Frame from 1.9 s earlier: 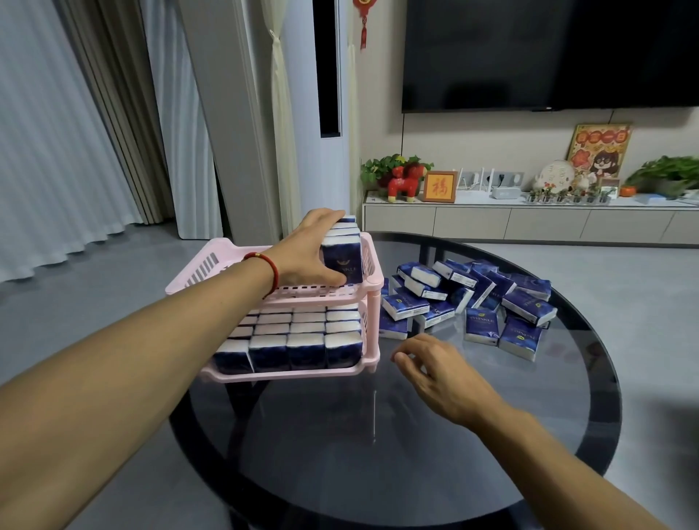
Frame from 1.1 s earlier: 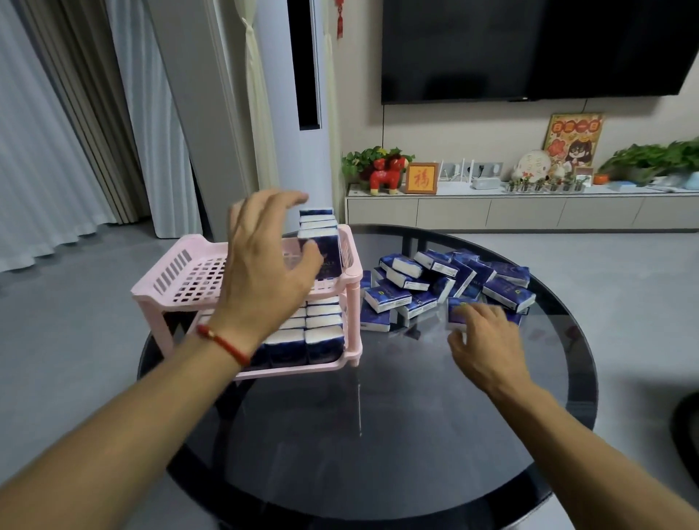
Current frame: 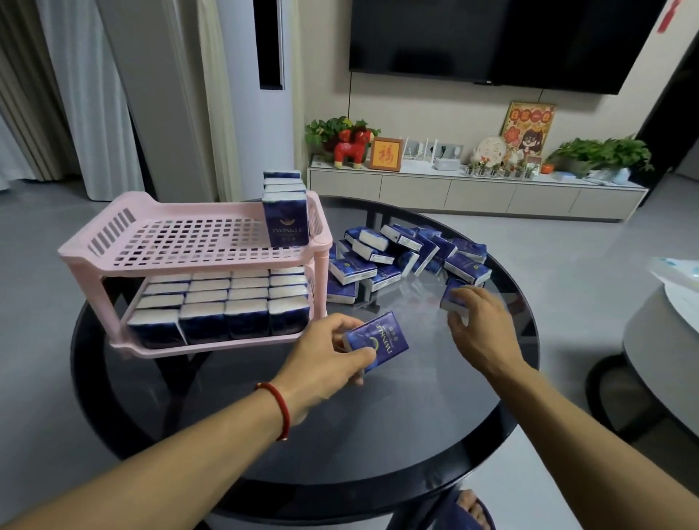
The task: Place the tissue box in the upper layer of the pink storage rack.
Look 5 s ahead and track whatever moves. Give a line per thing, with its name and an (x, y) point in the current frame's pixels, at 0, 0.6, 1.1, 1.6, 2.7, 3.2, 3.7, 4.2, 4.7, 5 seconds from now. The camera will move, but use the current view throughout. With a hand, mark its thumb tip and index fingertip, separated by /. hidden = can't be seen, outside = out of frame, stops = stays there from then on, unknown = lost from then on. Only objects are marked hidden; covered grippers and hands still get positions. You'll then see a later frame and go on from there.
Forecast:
blue tissue pack: (377, 340) (366, 354) (369, 388) (347, 351) (259, 202) (277, 199) (285, 202) stops
blue tissue pack: (455, 296) (429, 330) (387, 349) (361, 370) (271, 239) (276, 226) (286, 226) (285, 221) stops
left hand: (370, 352)/(366, 331) (358, 337)/(360, 319) (349, 347)/(371, 333) (356, 393)/(357, 326) (278, 250)/(269, 183) (274, 238)/(287, 190) (293, 260)/(244, 163) (298, 258)/(270, 162) (292, 261)/(257, 166) (292, 262)/(259, 162)
right hand: (449, 312)/(450, 294) (446, 299)/(431, 310) (404, 309)/(401, 330) (363, 369)/(352, 336) (335, 298)/(336, 266) (347, 289)/(343, 270) (292, 139)/(292, 154) (285, 164)/(277, 180) (258, 185)/(269, 153) (261, 228)/(287, 170)

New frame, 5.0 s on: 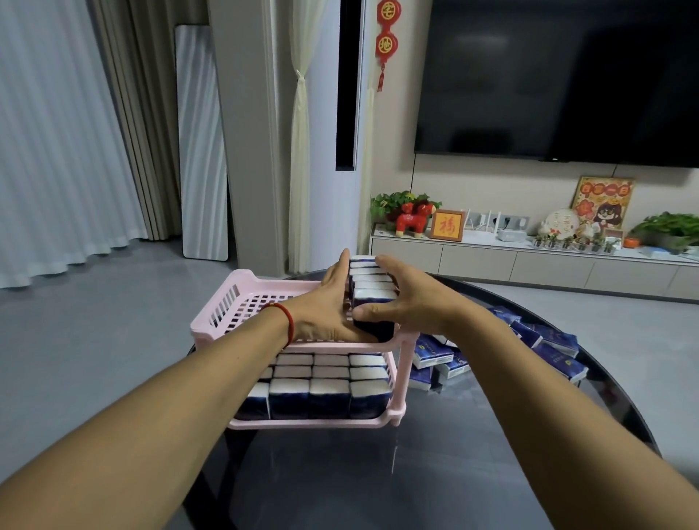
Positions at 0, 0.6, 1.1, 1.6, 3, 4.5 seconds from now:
blue tissue pack: (431, 352) (431, 352) (419, 364) (466, 358) (374, 319) (372, 319)
left hand: (377, 348)/(348, 249) (373, 350)/(359, 245) (373, 341)/(357, 255) (359, 305)/(345, 252) (375, 331)/(367, 269) (359, 241)/(391, 269)
right hand: (352, 313)/(374, 257) (443, 287)/(434, 283) (419, 382)/(411, 351) (487, 339)/(473, 331) (378, 319)/(385, 277) (391, 235)/(377, 258)

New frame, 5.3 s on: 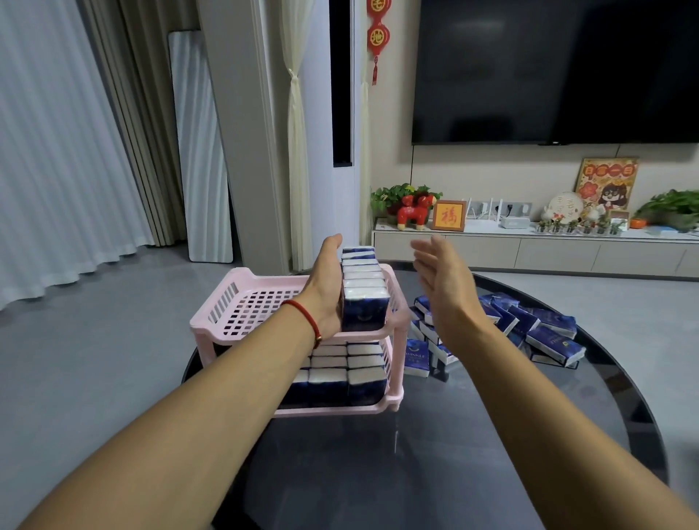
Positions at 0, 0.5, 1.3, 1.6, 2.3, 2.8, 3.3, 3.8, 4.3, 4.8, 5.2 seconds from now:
blue tissue pack: (416, 357) (416, 357) (438, 384) (437, 442) (425, 439) (422, 423) (387, 410) (283, 277) (320, 256) (326, 253) (326, 253)
blue tissue pack: (477, 310) (477, 310) (477, 310) (477, 310) (489, 301) (455, 390) (400, 412) (307, 307) (324, 279) stops
left hand: (340, 236)/(378, 264) (342, 241)/(378, 269) (414, 433)/(419, 428) (422, 427)/(440, 424) (409, 422)/(420, 408) (397, 398)/(415, 376) (414, 429)/(388, 376) (309, 308)/(290, 259) (315, 290)/(324, 255) (330, 292)/(320, 253) (334, 291)/(312, 242)
right hand: (433, 239)/(411, 243) (426, 283)/(395, 289) (438, 397)/(441, 393) (461, 439)/(446, 428) (490, 299)/(490, 300) (462, 385)/(455, 355) (406, 412)/(431, 420) (410, 347)/(404, 360) (399, 354)/(409, 327) (401, 362)/(407, 328) (414, 377)/(417, 345)

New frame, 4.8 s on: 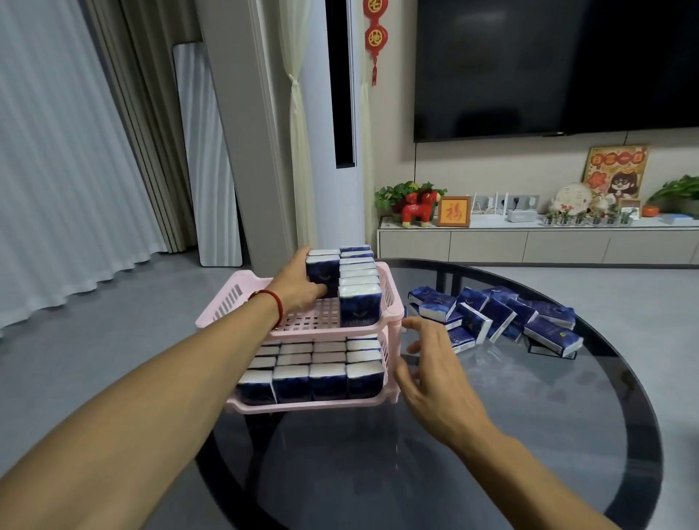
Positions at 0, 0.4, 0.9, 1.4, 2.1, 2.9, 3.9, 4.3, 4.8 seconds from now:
blue tissue pack: (437, 307) (437, 307) (437, 307) (439, 316) (438, 410) (442, 400) (333, 400) (292, 252) (321, 265)
blue tissue pack: (474, 322) (474, 322) (474, 322) (474, 322) (474, 322) (476, 375) (355, 411) (296, 286) (323, 291)
left hand: (329, 291)/(318, 254) (332, 290)/(310, 243) (321, 349)/(344, 340) (412, 415)/(435, 403) (430, 408)/(426, 367) (435, 413)/(435, 361) (339, 436)/(354, 369) (298, 301)/(285, 257) (325, 302)/(302, 270)
right hand: (395, 355)/(400, 322) (410, 370)/(412, 339) (449, 347)/(455, 315) (447, 333)/(442, 311) (495, 354)/(490, 331) (495, 394)/(485, 363) (354, 433)/(337, 364) (378, 369)/(382, 324) (388, 386)/(388, 336)

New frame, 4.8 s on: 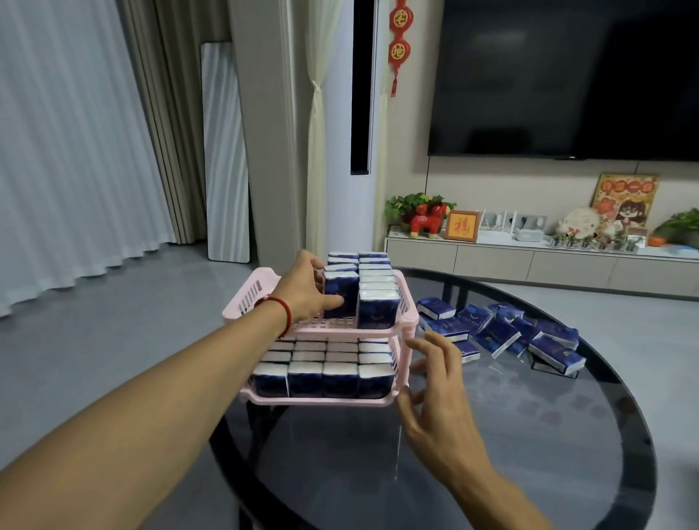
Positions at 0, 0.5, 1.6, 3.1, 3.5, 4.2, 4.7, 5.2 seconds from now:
blue tissue pack: (465, 351) (465, 351) (448, 358) (403, 425) (417, 424) (394, 420) (333, 308) (339, 279)
blue tissue pack: (447, 328) (447, 328) (447, 328) (448, 328) (447, 444) (395, 452) (344, 342) (339, 304)
left hand: (342, 304)/(322, 272) (346, 314)/(349, 264) (393, 423)/(428, 390) (398, 427)/(414, 393) (446, 465)/(425, 397) (393, 468)/(400, 404) (339, 351)/(337, 300) (332, 307)/(341, 271)
right hand: (400, 388)/(404, 341) (394, 382)/(416, 319) (445, 368)/(451, 362) (463, 345)/(460, 327) (441, 422)/(453, 428) (402, 448)/(396, 403) (402, 380)/(401, 336) (396, 363)/(409, 309)

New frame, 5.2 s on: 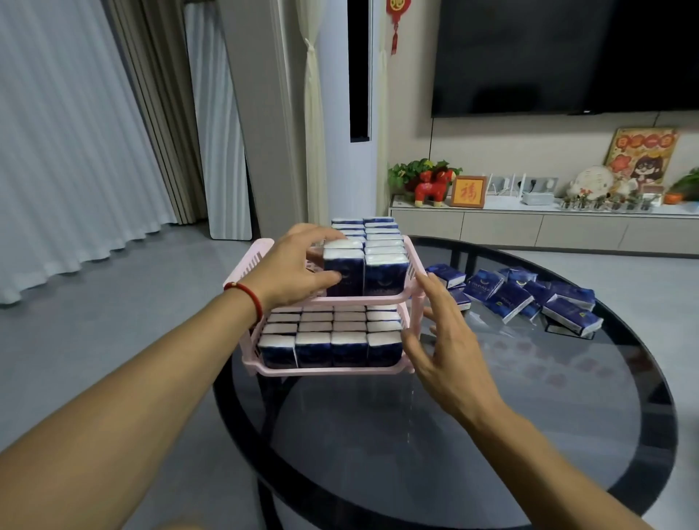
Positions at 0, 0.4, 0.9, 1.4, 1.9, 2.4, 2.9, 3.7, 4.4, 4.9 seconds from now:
blue tissue pack: (572, 316) (572, 316) (572, 316) (572, 316) (572, 316) (566, 313) (557, 326) (372, 331) (345, 275) (346, 275)
left hand: (337, 275)/(344, 237) (345, 284)/(347, 217) (347, 283)/(352, 227) (347, 289)/(353, 228) (336, 287)/(335, 244) (473, 425)/(491, 415) (469, 401)/(487, 391) (379, 341)/(380, 286) (345, 286)/(340, 245) (336, 249)/(323, 224)
right hand: (406, 329)/(419, 273) (403, 326)/(419, 282) (408, 325)/(403, 293) (407, 325)/(408, 289) (457, 346)/(451, 326) (568, 343)/(579, 309) (582, 326)/(566, 331) (404, 315)/(404, 299) (373, 285)/(387, 245) (402, 241)/(406, 215)

